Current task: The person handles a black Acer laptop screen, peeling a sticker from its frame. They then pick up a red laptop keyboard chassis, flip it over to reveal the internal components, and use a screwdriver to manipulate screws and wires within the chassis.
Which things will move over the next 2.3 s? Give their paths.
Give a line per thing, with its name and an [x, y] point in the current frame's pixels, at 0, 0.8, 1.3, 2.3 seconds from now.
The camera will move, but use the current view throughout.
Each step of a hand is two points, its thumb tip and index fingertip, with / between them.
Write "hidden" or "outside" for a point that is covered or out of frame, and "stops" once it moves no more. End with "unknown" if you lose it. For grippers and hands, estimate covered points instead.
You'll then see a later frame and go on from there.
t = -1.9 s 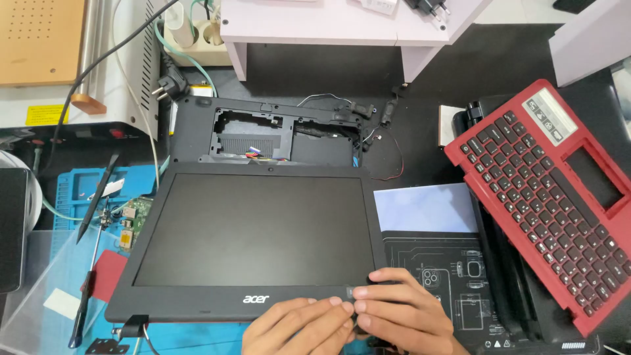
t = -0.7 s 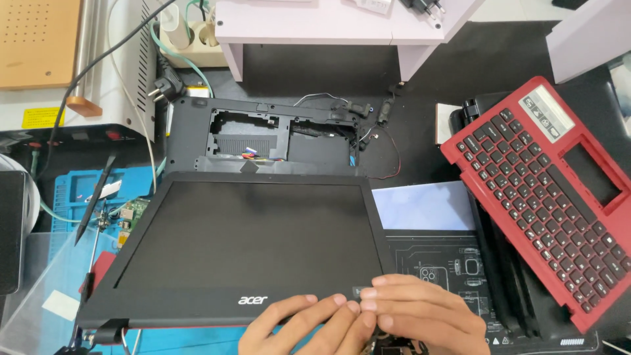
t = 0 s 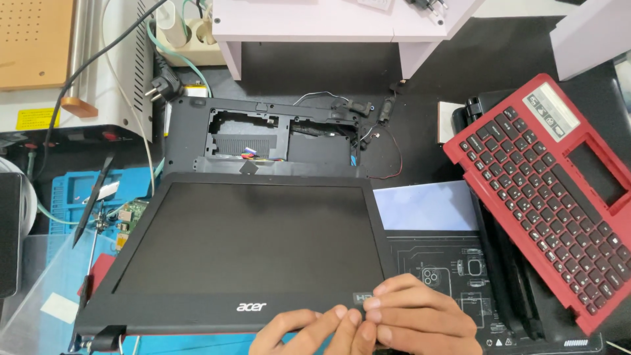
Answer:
left hand: [370, 318]/[358, 320] [365, 333]/[374, 319] [367, 325]/[370, 324] [362, 334]/[360, 329]
right hand: [372, 333]/[382, 323] [387, 328]/[383, 311] [381, 321]/[380, 313] [373, 337]/[373, 321]

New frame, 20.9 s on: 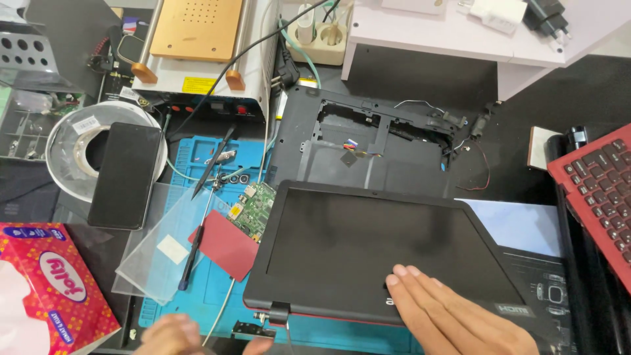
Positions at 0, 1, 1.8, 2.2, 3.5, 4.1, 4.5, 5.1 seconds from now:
left hand: [240, 342]/[186, 327] [280, 303]/[277, 299] [281, 325]/[280, 312] [283, 317]/[278, 305] [273, 314]/[262, 321] [289, 314]/[280, 306] [286, 315]/[281, 305] [282, 313]/[274, 304]
right hand: [411, 313]/[401, 275] [321, 307]/[311, 287] [322, 307]/[313, 291] [306, 312]/[304, 298] [305, 327]/[308, 317] [314, 340]/[313, 323] [310, 342]/[312, 337] [301, 304]/[298, 297]

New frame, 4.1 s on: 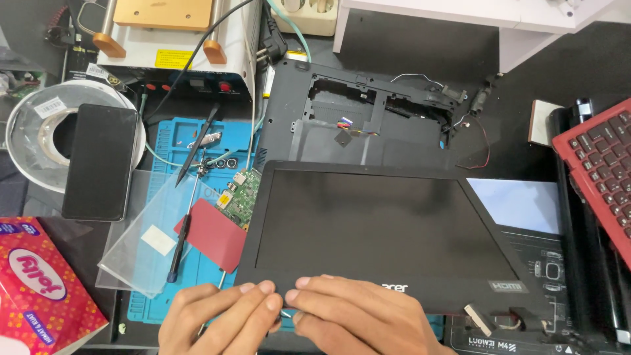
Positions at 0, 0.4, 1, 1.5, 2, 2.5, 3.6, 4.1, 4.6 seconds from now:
black Acer laptop screen: [378, 231] [381, 233] [377, 231] [373, 232] [378, 235] [373, 237] [341, 237] [334, 237] [365, 272]
left hand: [284, 306]/[274, 299] [280, 307]/[275, 298] [276, 305]/[267, 297] [259, 299]/[255, 296] [258, 320]/[255, 286] [266, 299]/[274, 276] [243, 260]/[252, 254] [224, 258]/[230, 251] [265, 254]/[274, 238]
right hand: [310, 333]/[307, 315] [305, 335]/[307, 330] [295, 297]/[292, 289] [305, 297]/[305, 295] [306, 292]/[309, 295] [345, 309]/[334, 298] [366, 321]/[363, 303] [446, 244]/[443, 246] [475, 249]/[452, 240]

